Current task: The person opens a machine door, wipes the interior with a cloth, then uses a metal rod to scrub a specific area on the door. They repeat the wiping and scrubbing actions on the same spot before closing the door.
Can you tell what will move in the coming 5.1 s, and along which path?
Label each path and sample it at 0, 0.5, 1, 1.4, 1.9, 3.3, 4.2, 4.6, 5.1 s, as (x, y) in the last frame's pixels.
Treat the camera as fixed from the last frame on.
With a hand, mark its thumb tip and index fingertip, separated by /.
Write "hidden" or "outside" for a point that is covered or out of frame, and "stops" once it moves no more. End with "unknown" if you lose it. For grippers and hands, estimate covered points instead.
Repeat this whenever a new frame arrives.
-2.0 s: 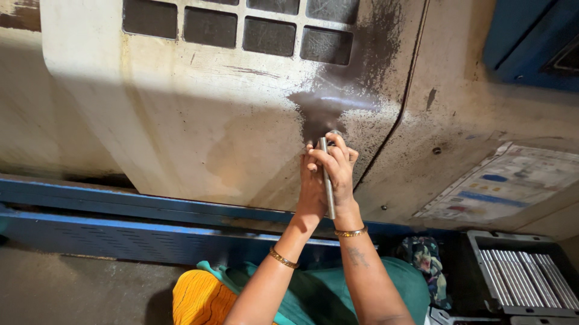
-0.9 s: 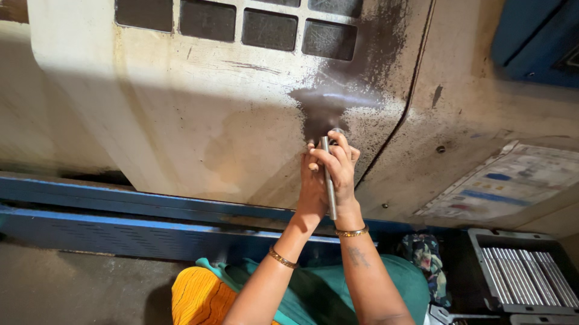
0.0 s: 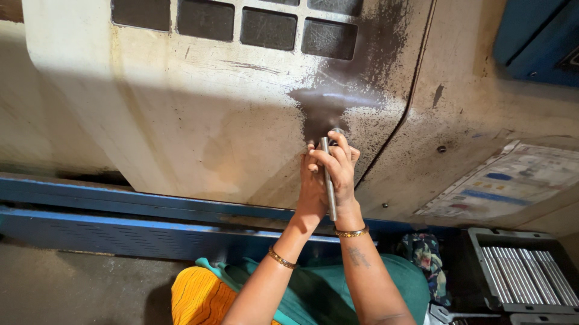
steel rod: (329, 179) (329, 179) (329, 178) (329, 179) (329, 178) (329, 173) (314, 172) (311, 176) (308, 175)
left hand: (342, 171)/(326, 152) (342, 172)/(325, 152) (341, 171)/(325, 151) (340, 170)/(324, 153) (340, 173)/(321, 152) (340, 166)/(328, 146) (328, 163)/(315, 147) (327, 159)/(319, 147) (331, 155)/(321, 142)

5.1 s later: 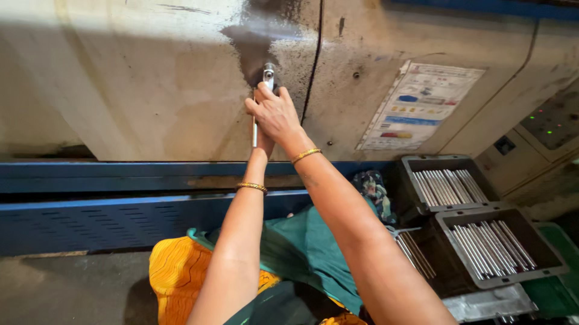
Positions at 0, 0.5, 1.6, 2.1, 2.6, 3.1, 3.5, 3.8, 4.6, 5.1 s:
steel rod: (255, 119) (253, 121) (308, 28) (306, 25) (306, 29) stops
left hand: (278, 109)/(268, 99) (267, 110)/(264, 104) (270, 61)/(281, 28) (268, 68)/(283, 37) (266, 74)/(285, 42) (270, 75)/(286, 58) (278, 73)/(286, 67) stops
right hand: (253, 110)/(255, 106) (244, 115)/(248, 109) (289, 6)/outside (287, 4)/outside (288, 8)/outside stops

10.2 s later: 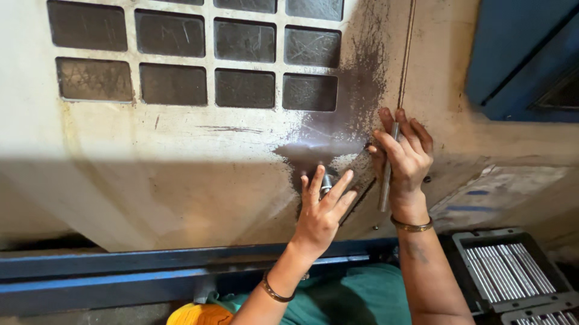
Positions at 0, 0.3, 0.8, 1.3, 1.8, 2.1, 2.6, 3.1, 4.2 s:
sliding machine door with window grid: (206, 142) (209, 139) (204, 141) (154, 137) (97, 141) (83, 146) (24, 153) outside outside
steel rod: (389, 167) (392, 167) (394, 170) (393, 168) (400, 171) (413, 180) (437, 206) (357, 126) (240, 111)
left hand: (345, 204)/(354, 194) (348, 205)/(361, 195) (347, 211)/(364, 199) (291, 206)/(315, 190) (249, 198)/(268, 184) (236, 197)/(255, 184) (195, 201)/(211, 188) (187, 210)/(207, 194) (165, 216)/(186, 201)
right hand: (372, 137)/(377, 131) (376, 140)/(383, 132) (378, 143)/(386, 134) (371, 147)/(383, 131) (378, 153)/(388, 133) (392, 164)/(400, 140) (443, 211)/(376, 170) (348, 105)/(332, 100) (278, 84)/(248, 87)

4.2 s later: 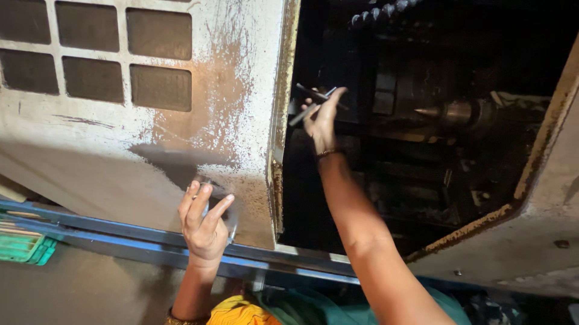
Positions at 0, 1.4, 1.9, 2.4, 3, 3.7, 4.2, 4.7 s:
sliding machine door with window grid: (61, 132) (61, 132) (61, 132) (61, 132) (61, 132) (61, 132) (125, 143) (185, 138)
steel rod: (322, 97) hidden hidden hidden hidden (293, 118) (431, 158) outside
left hand: (212, 208)/(230, 198) (216, 210)/(233, 201) (214, 209)/(232, 199) (215, 209)/(233, 199) (216, 207)/(235, 196) (221, 199)/(236, 192) (235, 194)/(245, 190) (245, 203)/(256, 201)
right hand: (346, 88)/(314, 90) (267, 119)/(301, 94) (276, 112)/(301, 93) (278, 108)/(300, 91) (276, 111)/(300, 91) (277, 130)/(308, 103) (411, 172)/(403, 148) outside

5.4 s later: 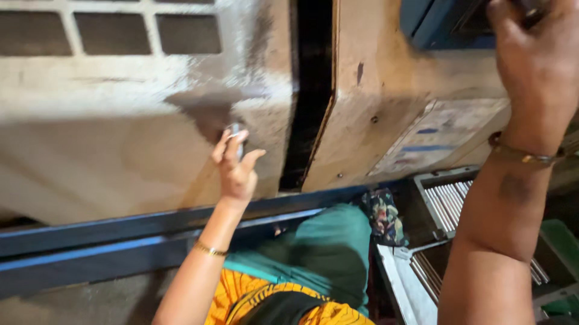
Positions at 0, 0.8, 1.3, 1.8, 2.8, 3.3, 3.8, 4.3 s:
sliding machine door with window grid: (86, 99) (116, 99) (118, 105) stops
steel rod: (530, 14) (360, 152) (306, 196) (310, 213) (311, 216) (375, 206) (452, 188) (478, 187)
left hand: (256, 154)/(261, 150) (268, 171)/(281, 161) (291, 212)/(290, 191) (316, 221)/(302, 208) (306, 209)/(305, 208) (369, 226)/(375, 196) (419, 221)/(439, 200) (433, 228)/(441, 199)
right hand: (501, 24)/(517, 20) (372, 199)/(351, 174) (305, 204)/(301, 191) (296, 217)/(296, 210) (305, 216)/(301, 210) (371, 211)/(369, 199) (450, 195)/(450, 180) (480, 191)/(473, 186)

